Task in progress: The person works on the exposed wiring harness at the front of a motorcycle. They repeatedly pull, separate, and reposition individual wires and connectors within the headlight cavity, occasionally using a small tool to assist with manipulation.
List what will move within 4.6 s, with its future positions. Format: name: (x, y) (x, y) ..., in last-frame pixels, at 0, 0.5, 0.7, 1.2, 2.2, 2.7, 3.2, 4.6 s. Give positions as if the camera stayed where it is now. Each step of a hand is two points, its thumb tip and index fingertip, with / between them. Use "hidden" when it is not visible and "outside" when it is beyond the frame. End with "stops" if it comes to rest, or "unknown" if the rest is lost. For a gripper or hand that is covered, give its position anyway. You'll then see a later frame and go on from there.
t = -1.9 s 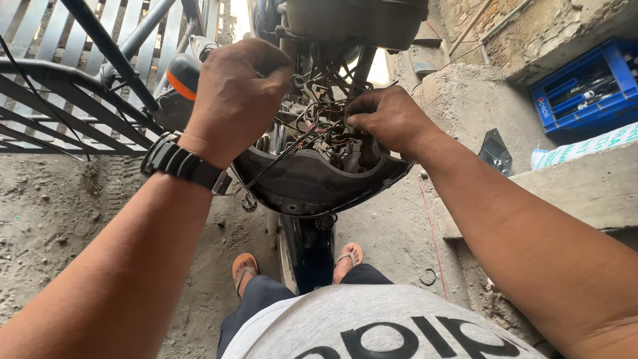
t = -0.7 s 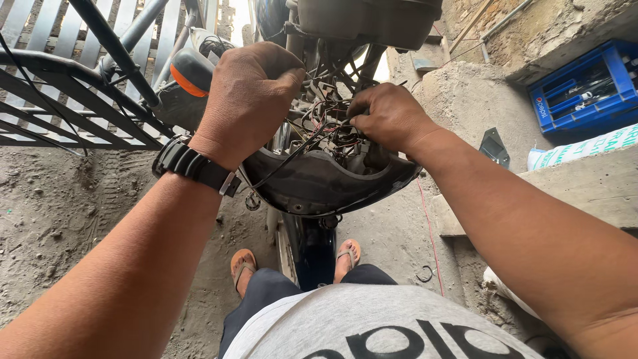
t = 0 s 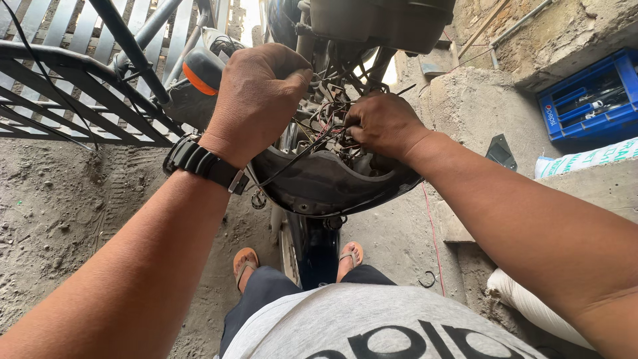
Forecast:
left hand: (307, 70)/(305, 66) (322, 108)/(313, 110) (323, 116)/(318, 115) (313, 129)/(312, 125) (312, 133)/(310, 123) (309, 131)/(309, 125) (310, 129)/(309, 125) (313, 51)/(314, 54)
right hand: (351, 130)/(352, 127) (348, 132)/(349, 127) (344, 131)/(347, 124) (340, 130)/(345, 127) (335, 126)/(341, 130) (340, 120)/(342, 125) (341, 120)/(339, 128) (358, 121)/(350, 113)

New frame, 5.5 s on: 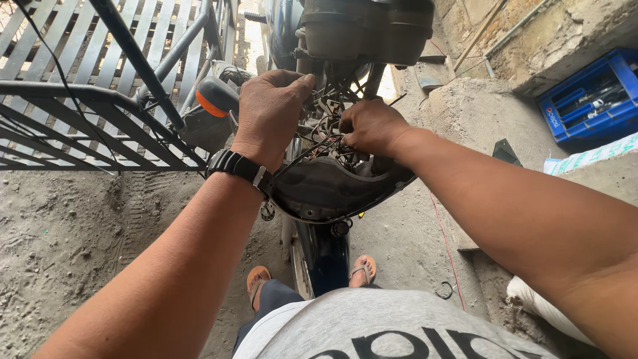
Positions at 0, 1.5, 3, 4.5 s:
tangled wiring harness: (328, 132) (367, 130) (354, 128) (351, 113)
left hand: (311, 77)/(312, 82) (367, 122)/(355, 111) (352, 159)/(356, 137) (357, 140)/(356, 121)
right hand: (343, 139)/(343, 129) (394, 142)/(389, 125) (370, 151)/(378, 127) (367, 144)/(369, 126)

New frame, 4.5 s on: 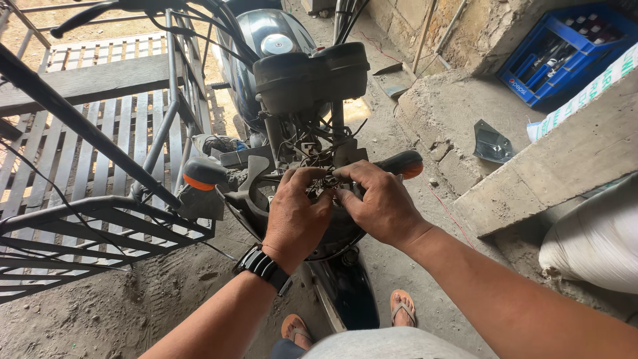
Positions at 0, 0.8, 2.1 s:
tangled wiring harness: (317, 168) hidden (437, 73)
small bunch of wire scraps: (319, 186) (338, 176) hidden
left hand: (329, 192)/(323, 174) (362, 158)/(353, 156) (498, 38)/(491, 41)
right hand: (340, 192)/(336, 175) (378, 176)/(368, 147) (489, 39)/(478, 36)

